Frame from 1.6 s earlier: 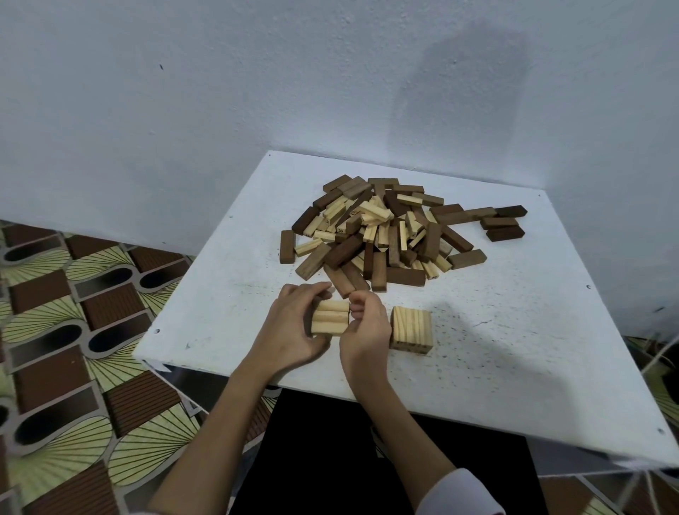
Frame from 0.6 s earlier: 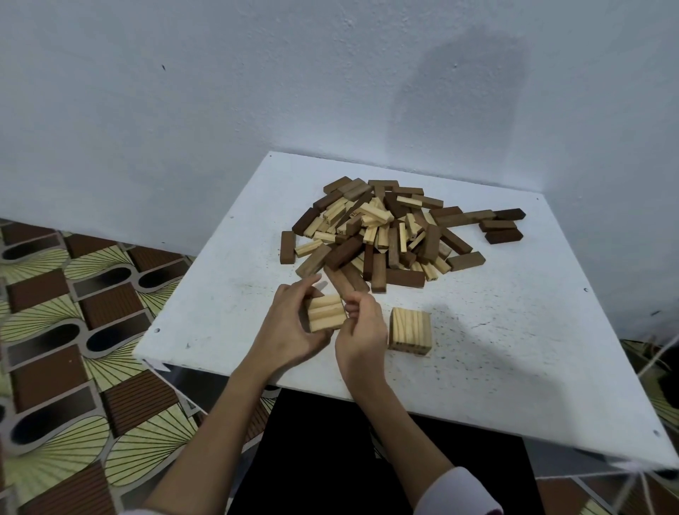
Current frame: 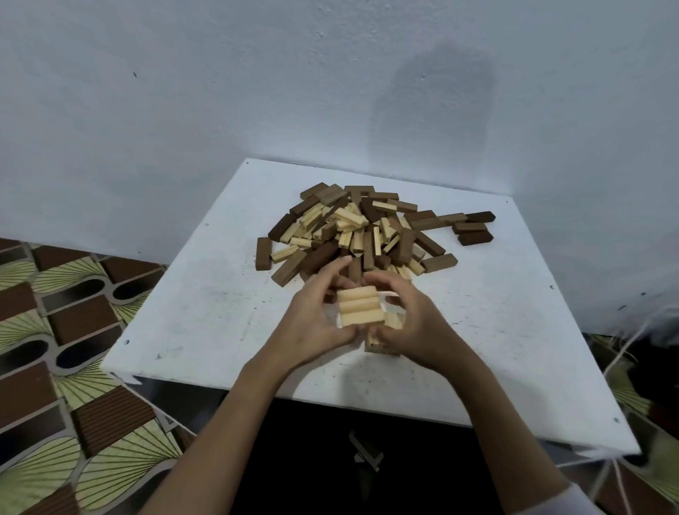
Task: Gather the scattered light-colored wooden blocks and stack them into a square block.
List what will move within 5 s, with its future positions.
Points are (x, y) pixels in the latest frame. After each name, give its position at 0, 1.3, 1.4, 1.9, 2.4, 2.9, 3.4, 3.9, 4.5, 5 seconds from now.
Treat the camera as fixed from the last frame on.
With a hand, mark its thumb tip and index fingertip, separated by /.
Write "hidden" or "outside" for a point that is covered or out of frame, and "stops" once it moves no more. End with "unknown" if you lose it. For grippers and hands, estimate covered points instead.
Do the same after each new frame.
set of three light wooden blocks: (360, 306) (388, 325) stops
left hand: (366, 329)/(354, 257) (385, 344)/(383, 276) (385, 343)/(384, 276) (395, 347)/(369, 287) (387, 340)/(367, 290) (389, 339)/(365, 289) (387, 342)/(364, 290) (382, 345)/(365, 290) (376, 335)/(366, 289) (377, 334)/(367, 290)
right hand: (363, 326)/(359, 275) (382, 349)/(392, 291) (382, 349)/(391, 291) (386, 345)/(411, 295) (385, 345)/(408, 297) (387, 342)/(407, 296) (385, 343)/(406, 297) (388, 344)/(408, 295) (395, 341)/(406, 297) (398, 342)/(407, 296)

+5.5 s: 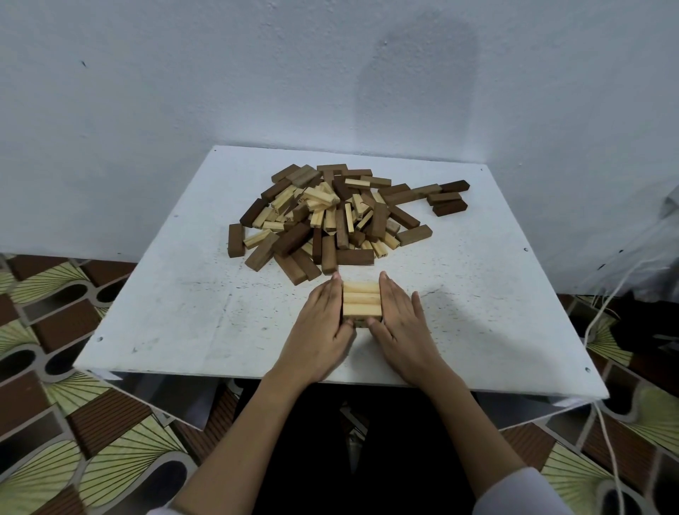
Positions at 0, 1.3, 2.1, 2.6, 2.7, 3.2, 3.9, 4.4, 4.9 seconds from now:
set of three light wooden blocks: hidden hidden hidden (299, 226) (288, 231) (256, 303) (273, 296) (274, 298) (271, 303)
left hand: (350, 312)/(338, 266) (293, 270)/(308, 247) (315, 215)/(311, 200) (303, 229)/(304, 199) (296, 241)/(292, 209) (261, 318)/(249, 278) (278, 307)/(268, 278) (279, 313)/(271, 277) (275, 324)/(268, 267)
right hand: (372, 314)/(382, 270) (392, 247)/(383, 240) (364, 198)/(370, 194) (346, 199)/(346, 202) (316, 209)/(312, 205) (269, 297)/(277, 296) (286, 294)/(287, 293) (303, 299)/(290, 289) (283, 314)/(283, 268)

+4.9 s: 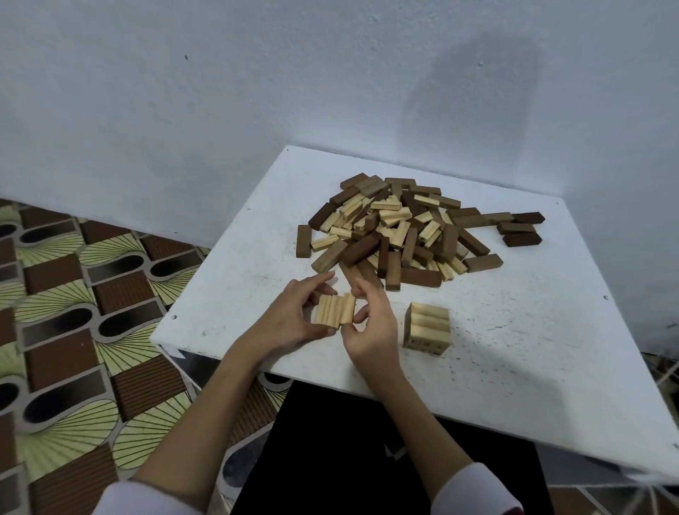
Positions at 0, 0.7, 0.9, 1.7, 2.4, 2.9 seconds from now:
set of three light wooden blocks: (335, 310) (335, 313) (335, 314) (390, 305) (430, 320) (430, 319)
left hand: (336, 331)/(335, 273) (332, 331)/(336, 272) (330, 330)/(336, 271) (387, 328)/(390, 257) (431, 341)/(431, 272) (431, 340)/(434, 274)
right hand: (347, 324)/(352, 277) (334, 329)/(344, 279) (335, 331)/(340, 282) (391, 325)/(398, 263) (420, 339)/(433, 275) (422, 340)/(438, 278)

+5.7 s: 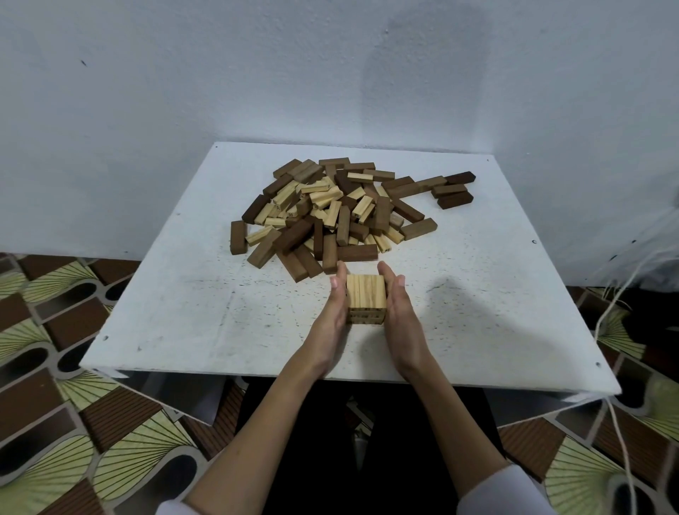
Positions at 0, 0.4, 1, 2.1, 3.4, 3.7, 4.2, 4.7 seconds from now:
set of three light wooden blocks: hidden hidden hidden (323, 225) (273, 299) stops

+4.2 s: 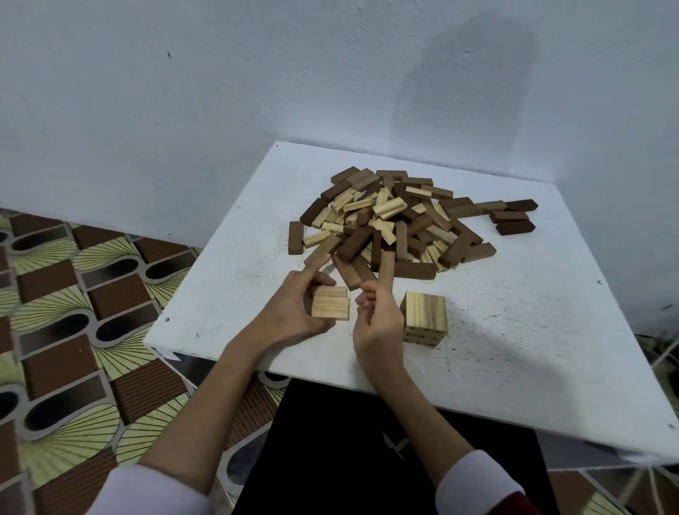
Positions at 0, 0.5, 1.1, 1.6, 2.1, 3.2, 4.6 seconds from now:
set of three light wooden blocks: (331, 303) (332, 303) (331, 303) (332, 303) (327, 293) (429, 308) (429, 309)
left hand: (330, 322)/(331, 256) (333, 320)/(330, 255) (336, 323)/(330, 257) (339, 324)/(329, 256) (339, 309)/(332, 246) (441, 329)/(437, 249) (392, 289)/(411, 274)
right hand: (369, 302)/(357, 284) (366, 303)/(355, 291) (368, 304)/(356, 291) (367, 304)/(355, 291) (349, 304)/(342, 282) (425, 326)/(439, 269) (478, 307)/(444, 282)

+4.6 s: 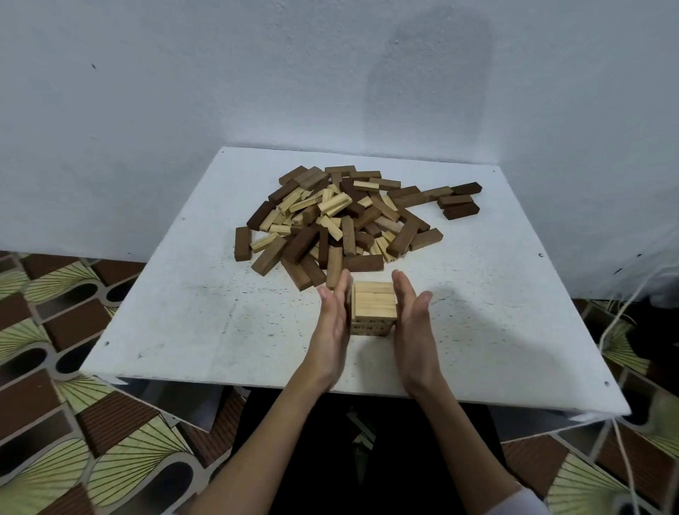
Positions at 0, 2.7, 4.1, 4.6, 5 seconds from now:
left hand: (330, 285)/(354, 268) (352, 285)/(365, 277) (376, 325)/(357, 252) stops
right hand: (417, 293)/(389, 272) (375, 323)/(389, 272) (362, 329)/(380, 261) stops

